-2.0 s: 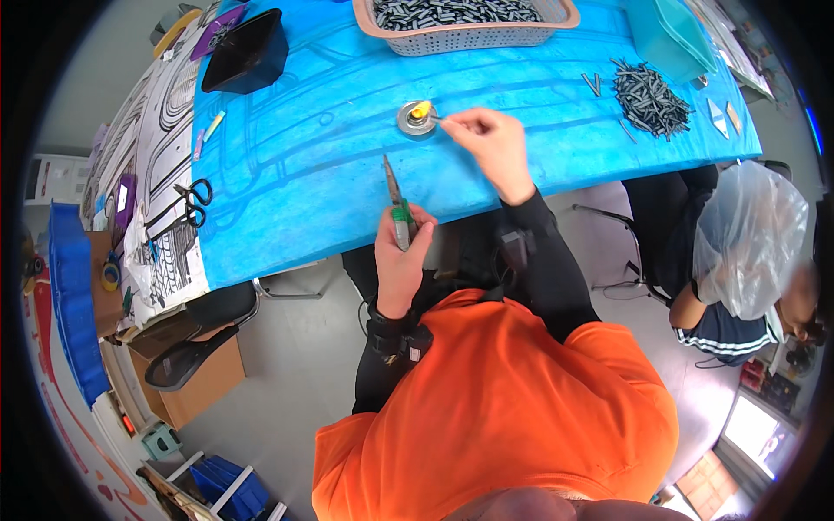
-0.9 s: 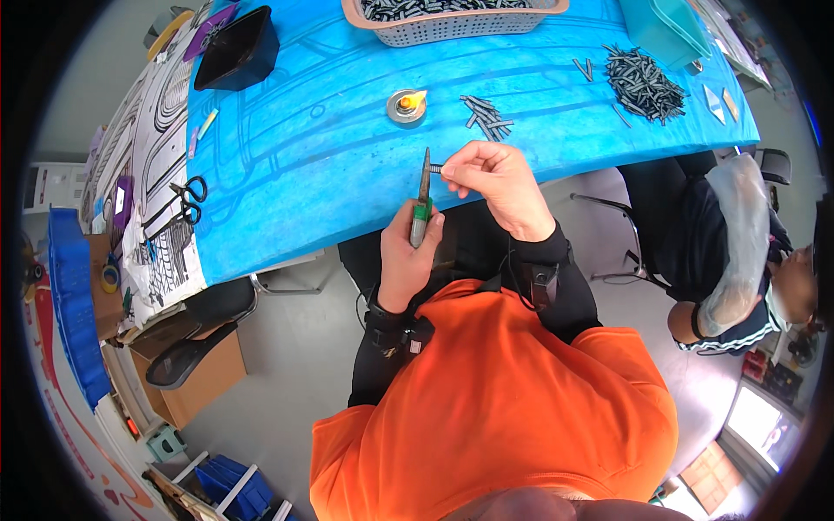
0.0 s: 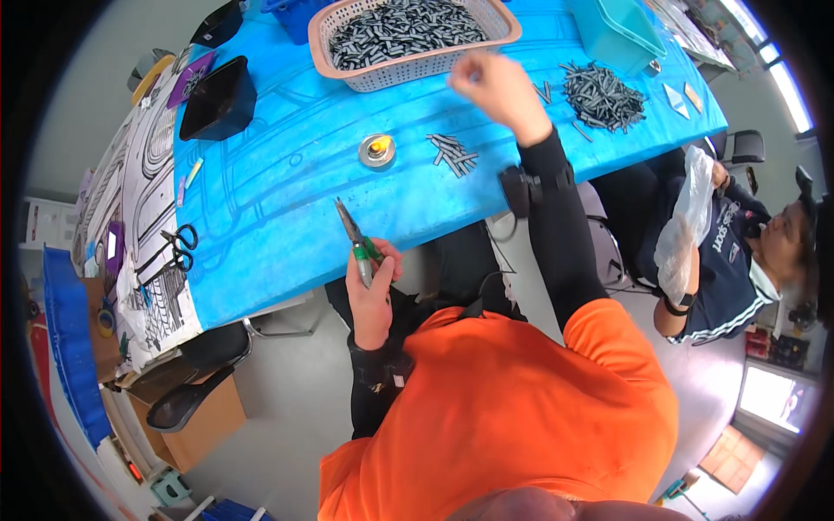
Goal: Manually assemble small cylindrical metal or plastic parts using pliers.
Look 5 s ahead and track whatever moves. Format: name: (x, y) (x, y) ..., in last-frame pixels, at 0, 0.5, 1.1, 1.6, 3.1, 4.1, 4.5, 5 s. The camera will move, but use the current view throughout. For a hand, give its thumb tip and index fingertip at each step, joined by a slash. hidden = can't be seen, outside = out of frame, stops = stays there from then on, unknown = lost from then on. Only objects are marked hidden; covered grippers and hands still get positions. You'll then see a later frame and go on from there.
green-handled needle-nose pliers: (360, 246) (360, 242) (358, 240) (365, 235) (368, 237) (362, 244) (359, 243) (342, 245)
small gray-black striped strip: hidden hidden hidden (450, 151) (408, 246) (409, 247) (408, 243) (395, 140)
left hand: (389, 258)/(385, 245) (387, 254)/(383, 241) (385, 253)/(381, 241) (394, 247)/(389, 239) (404, 245)/(391, 233) (400, 246)/(385, 239) (400, 245)/(384, 235) (379, 245)/(367, 235)
right hand: (451, 90)/(462, 77) (444, 137)/(446, 132) (452, 131)/(451, 124) (458, 153)/(454, 152) (419, 247)/(418, 239) (421, 247)/(417, 243) (417, 243)/(414, 241) (406, 144)/(408, 140)

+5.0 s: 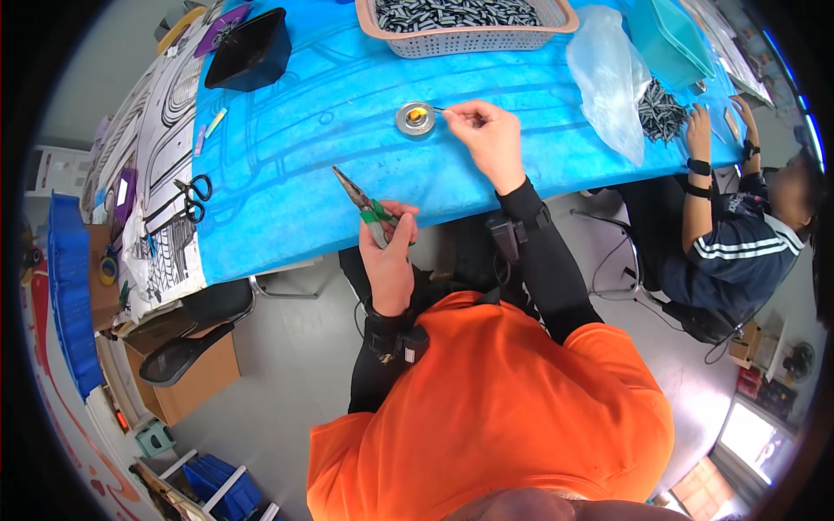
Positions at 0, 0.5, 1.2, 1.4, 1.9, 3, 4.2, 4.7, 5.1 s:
green-handled needle-nose pliers: (369, 211) (369, 207) (377, 209) (379, 210) (419, 214) (384, 213) stops
small gray-black striped strip: (438, 109) (426, 109) (425, 110) (424, 110) (436, 175) (468, 173) hidden hidden hidden
right hand: (449, 115)/(451, 112) (436, 116)/(439, 111) (434, 116)/(437, 111) (435, 117)/(438, 112) (450, 174)/(449, 173) (477, 179)/(479, 169) (500, 140)/(507, 134) (507, 140)/(515, 135) (516, 134)/(522, 131)

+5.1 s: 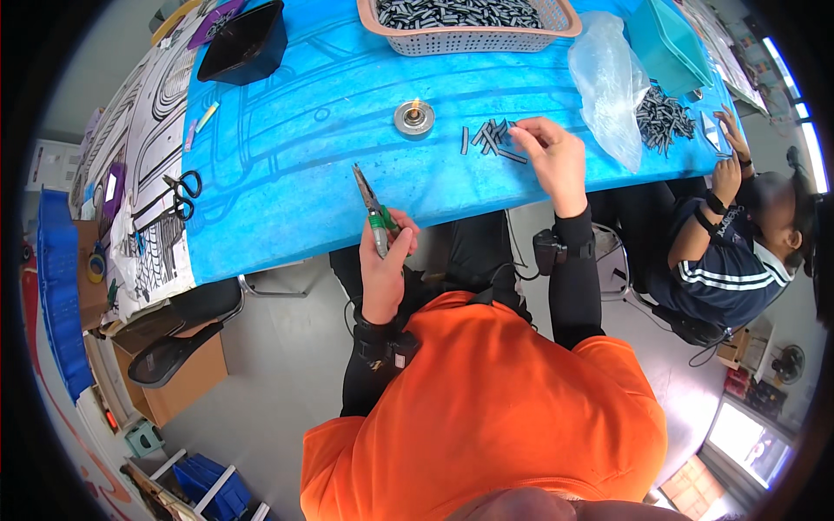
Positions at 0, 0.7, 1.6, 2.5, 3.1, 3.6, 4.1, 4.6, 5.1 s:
green-handled needle-nose pliers: (375, 215) (400, 191) (408, 191) (399, 208) (406, 212) (402, 212) (397, 213) (394, 214) (380, 210)
small gray-black striped strip: (511, 128) (455, 212) (459, 192) (507, 154) (454, 237) (450, 234) (447, 232) (445, 229) (451, 167)
small gray-black striped strip: hidden (456, 187) (511, 130) stops
left hand: (409, 230)/(406, 218) (447, 208)/(435, 190) (452, 206)/(437, 187) (441, 221)/(429, 207) (444, 234)/(435, 216) (444, 232)/(432, 218) (437, 228)/(427, 216) (437, 230)/(422, 215) (424, 220)/(409, 206)
right hand: (515, 136)/(521, 134) (462, 196)/(459, 192) (479, 190)/(476, 188) (513, 158)/(516, 152) (461, 241)/(461, 239) (457, 234)/(460, 233) (459, 233)/(452, 231) (456, 231)/(451, 228) (458, 178)/(461, 177)

